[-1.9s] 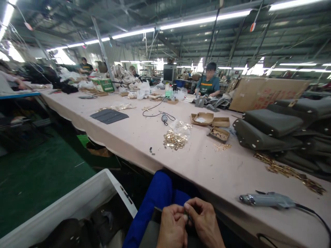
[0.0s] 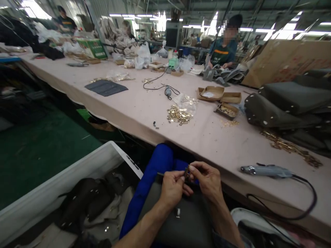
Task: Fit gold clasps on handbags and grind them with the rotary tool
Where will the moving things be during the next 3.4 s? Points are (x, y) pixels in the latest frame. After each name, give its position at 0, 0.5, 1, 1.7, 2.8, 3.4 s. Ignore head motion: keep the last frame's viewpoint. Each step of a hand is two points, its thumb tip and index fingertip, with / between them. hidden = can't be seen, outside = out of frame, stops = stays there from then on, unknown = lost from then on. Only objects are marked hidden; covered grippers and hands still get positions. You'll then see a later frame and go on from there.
right hand: (191, 166)/(190, 166) (188, 167)/(187, 168) (188, 168)/(187, 169) (190, 170)/(186, 167) (188, 175)/(185, 171) (186, 171)/(184, 171)

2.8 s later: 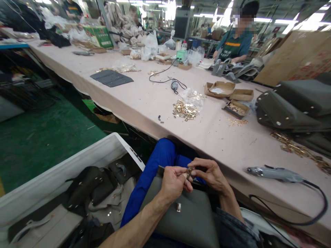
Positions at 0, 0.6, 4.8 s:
grey corded rotary tool: (275, 174) (275, 174) (298, 144)
olive grey handbag: (181, 217) (185, 210) hidden
right hand: (193, 172)/(189, 168) (191, 168)/(189, 168) (298, 135)/(295, 140)

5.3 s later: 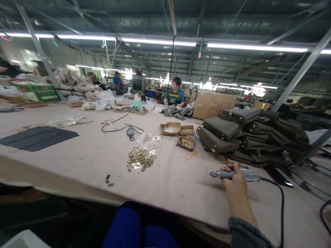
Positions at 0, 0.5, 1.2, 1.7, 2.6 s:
grey corded rotary tool: (237, 176) (241, 225) outside outside (172, 242)
right hand: (234, 162)/(235, 167) (230, 199)/(234, 204) (185, 236)/(189, 244) (175, 235)/(177, 247) (148, 240)/(153, 239)

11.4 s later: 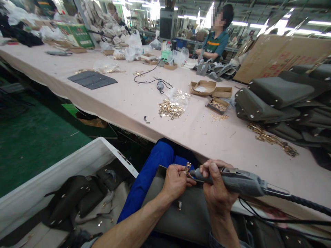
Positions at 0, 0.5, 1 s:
grey corded rotary tool: (230, 180) (210, 169) (205, 172)
right hand: (212, 165)/(213, 166) (186, 165)/(189, 165) (182, 180)/(185, 175)

